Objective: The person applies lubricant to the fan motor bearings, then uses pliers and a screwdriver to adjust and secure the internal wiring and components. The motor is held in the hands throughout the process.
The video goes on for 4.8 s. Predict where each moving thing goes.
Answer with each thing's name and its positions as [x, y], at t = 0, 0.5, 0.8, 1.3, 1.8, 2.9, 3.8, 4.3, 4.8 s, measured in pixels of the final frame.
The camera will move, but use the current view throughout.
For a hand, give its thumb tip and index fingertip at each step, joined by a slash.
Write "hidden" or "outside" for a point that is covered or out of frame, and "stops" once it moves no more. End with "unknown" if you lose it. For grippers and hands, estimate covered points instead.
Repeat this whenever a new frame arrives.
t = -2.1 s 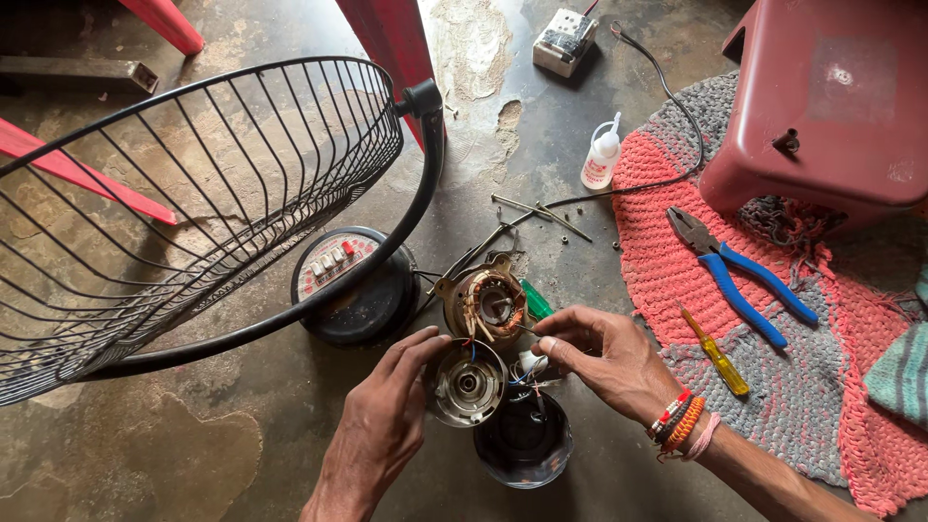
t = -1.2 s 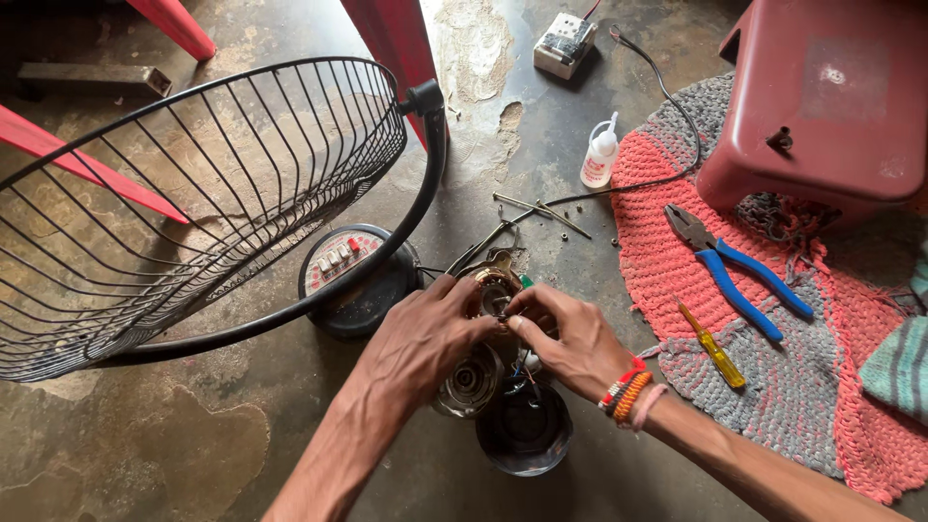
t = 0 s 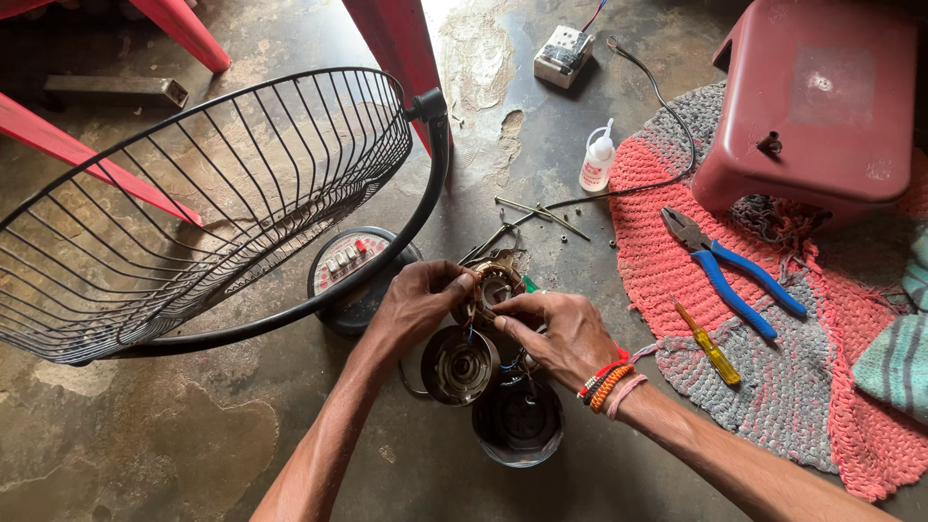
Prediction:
round metal motor end cap: [460, 365] [460, 365] [459, 380] [447, 376] [444, 375] [434, 331] [438, 337] [439, 341] [448, 355]
black plastic motor cover: [518, 421] [518, 421] [518, 421] [518, 421] [518, 421] [521, 409] [552, 401] stops
left hand: [470, 280]/[470, 285] [478, 317]/[471, 294] [472, 325]/[470, 295] [475, 306]/[471, 298] [462, 300]/[461, 292] [433, 300]/[432, 291] [437, 305]/[437, 296] [436, 313]/[435, 302] [512, 351]/[506, 330]
right hand: [501, 322]/[500, 308] [483, 326]/[500, 315] [496, 327]/[505, 313] [496, 327]/[504, 315] [509, 332]/[507, 311] [549, 348]/[548, 322] [562, 295]/[559, 263] [563, 290]/[556, 256] [531, 312]/[521, 272]

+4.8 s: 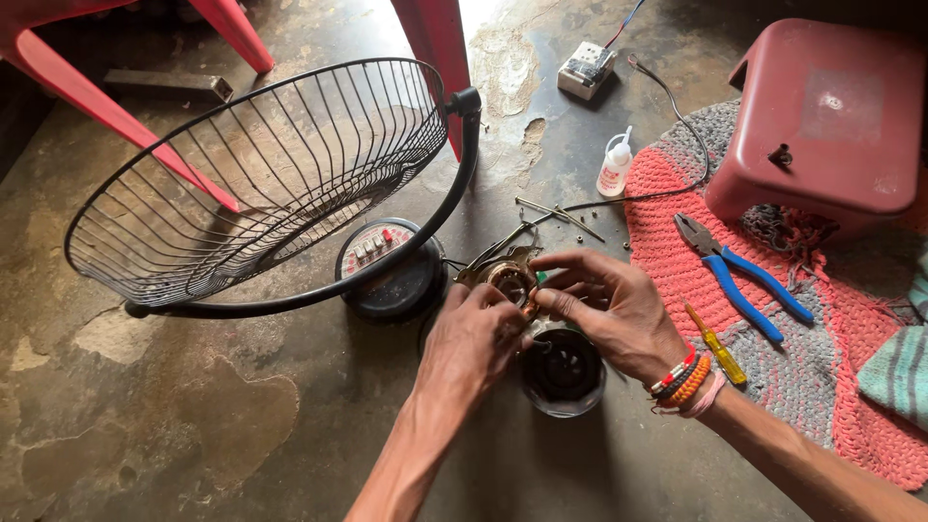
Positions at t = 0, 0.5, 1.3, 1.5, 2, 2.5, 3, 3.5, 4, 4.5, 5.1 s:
round metal motor end cap: [461, 341] [468, 355] [464, 364] stops
black plastic motor cover: [563, 371] [557, 374] [544, 404] stops
white capacitor with wires: [515, 341] [503, 351] [510, 351] [508, 355] stops
left hand: [522, 341]/[517, 321] [480, 327]/[475, 322] [480, 363]/[485, 352] [486, 366]/[490, 353] [479, 351]/[482, 342] [493, 345]/[490, 333] [478, 322]/[470, 307] [472, 305]/[465, 303] [472, 303]/[464, 305] [483, 319]/[492, 306] [480, 304]/[477, 300]
right hand: [542, 299]/[534, 264] [583, 348]/[565, 320] [522, 345]/[523, 330] [512, 349]/[514, 340] [519, 361]/[517, 353] [514, 363]/[514, 354] [502, 329]/[505, 324] [502, 326]/[507, 319] [506, 335]/[510, 328] [512, 351]/[519, 347] [512, 339]/[519, 335]

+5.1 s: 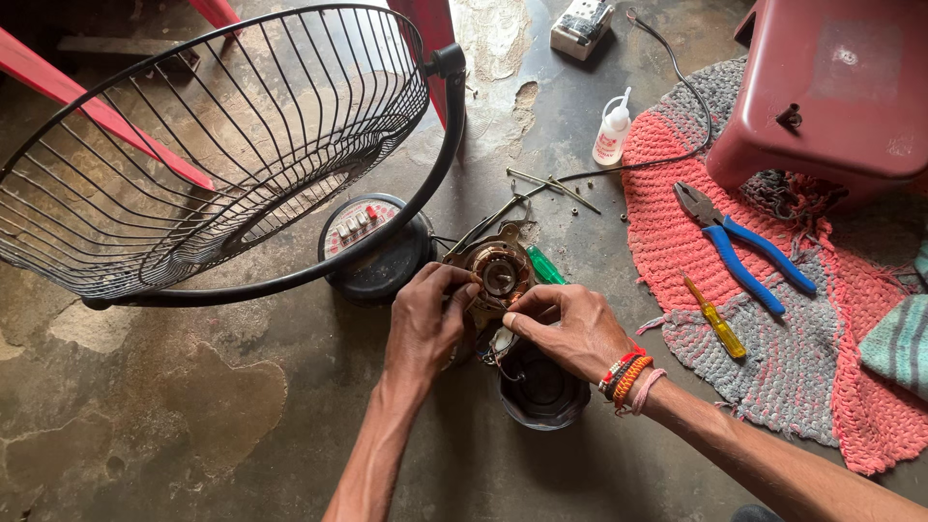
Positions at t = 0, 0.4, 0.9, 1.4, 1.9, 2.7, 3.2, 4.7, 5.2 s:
left hand: [476, 284]/[472, 279] [483, 304]/[482, 288] [478, 301]/[480, 284] [488, 307]/[487, 284] [481, 302]/[479, 284] [482, 302]/[481, 286] [483, 304]/[481, 286] [485, 318]/[474, 303] [473, 289]/[467, 284]

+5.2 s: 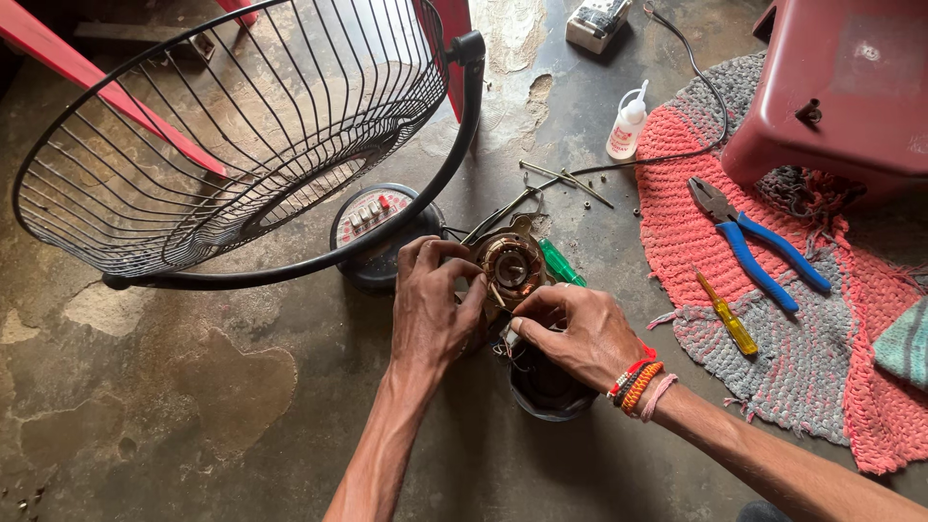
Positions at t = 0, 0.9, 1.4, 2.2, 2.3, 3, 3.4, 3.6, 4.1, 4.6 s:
fan motor stator with copper windings: [509, 267] [506, 268] [506, 267] [508, 267] [507, 267] [502, 258] [504, 261] [503, 271] [500, 268] [490, 273]
left hand: [482, 281]/[475, 276] [488, 304]/[468, 281] [482, 297]/[470, 278] [497, 248]/[499, 236] [497, 252]/[497, 237] [485, 241]/[483, 235] [484, 263]/[480, 234] [485, 267]/[479, 242] [484, 301]/[485, 270] [484, 288]/[483, 279]
right hand: [518, 325]/[524, 315] [521, 321]/[533, 316] [523, 319]/[534, 315] [525, 314]/[535, 310] [524, 310]/[535, 307] [525, 304]/[533, 294] [526, 290]/[536, 284] [536, 294]/[545, 294] [540, 314]/[547, 314] [540, 318]/[551, 314]

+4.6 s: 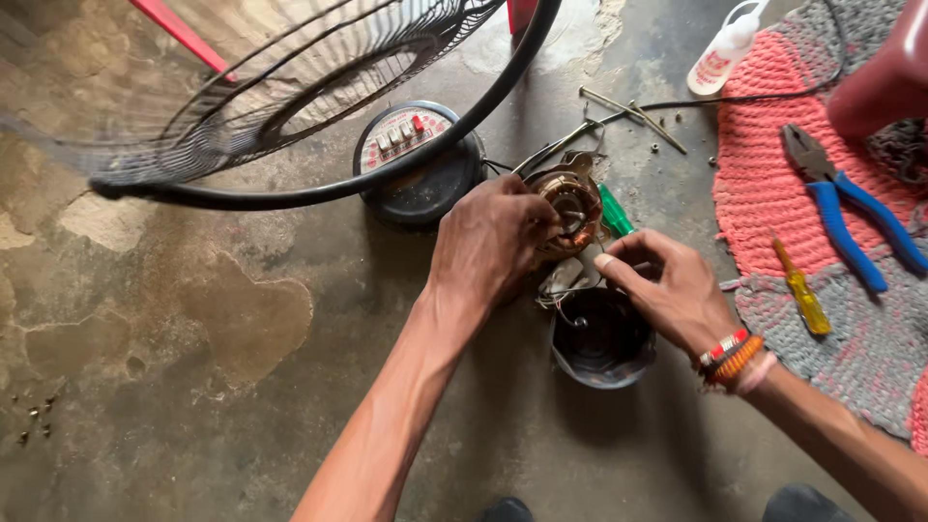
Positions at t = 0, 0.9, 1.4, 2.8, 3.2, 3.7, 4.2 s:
fan motor stator with copper windings: [563, 210] [574, 224] [579, 219] [594, 172] stops
round metal motor end cap: hidden [508, 293] [522, 273] [573, 182] [558, 191] [557, 193] [564, 201]
white capacitor with wires: [567, 276] [567, 276] [576, 288] [602, 234] stops
left hand: [554, 227]/[553, 217] [533, 269]/[512, 233] [512, 279]/[504, 264] [568, 176]/[560, 174] [555, 187]/[546, 184] [556, 188]/[546, 190] [566, 198]/[557, 199]
right hand: [604, 266]/[611, 262] [608, 280]/[617, 272] [612, 276]/[622, 263] [721, 186]/[709, 175] [700, 194]/[687, 185] [694, 193]/[681, 185] [692, 194]/[681, 185]

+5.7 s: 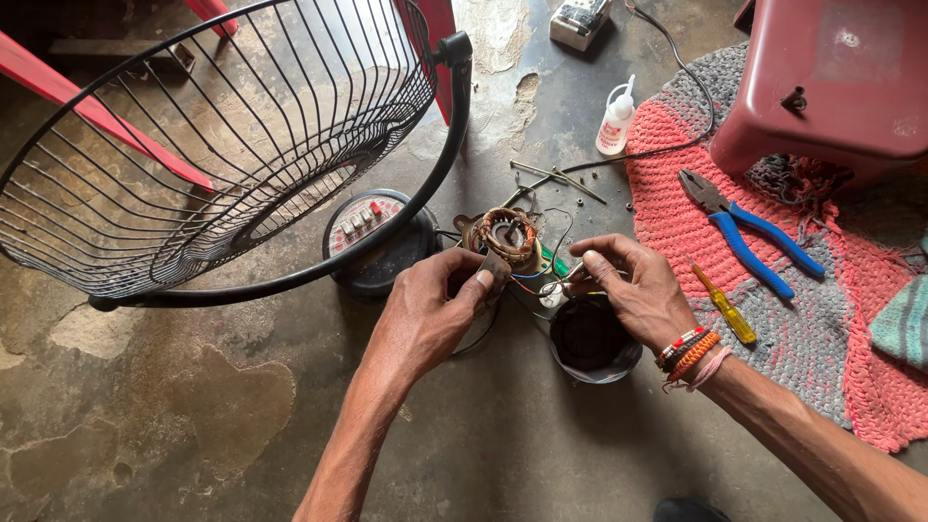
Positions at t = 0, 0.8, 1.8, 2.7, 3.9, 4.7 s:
round metal motor end cap: [492, 277] [497, 281] [509, 284] [536, 300] [529, 324] [529, 324]
white capacitor with wires: [552, 293] [567, 285] [595, 269] [612, 263] [598, 262] hidden
left hand: [486, 274]/[487, 271] [492, 279]/[494, 280] [505, 279]/[505, 280] [555, 318]/[538, 305] [521, 243]/[530, 196] [483, 237]/[494, 230]
right hand: [587, 256]/[573, 254] [596, 244]/[581, 237] [600, 258]/[582, 206] [612, 248]/[594, 204] [613, 255]/[585, 217] [575, 260]/[565, 241]

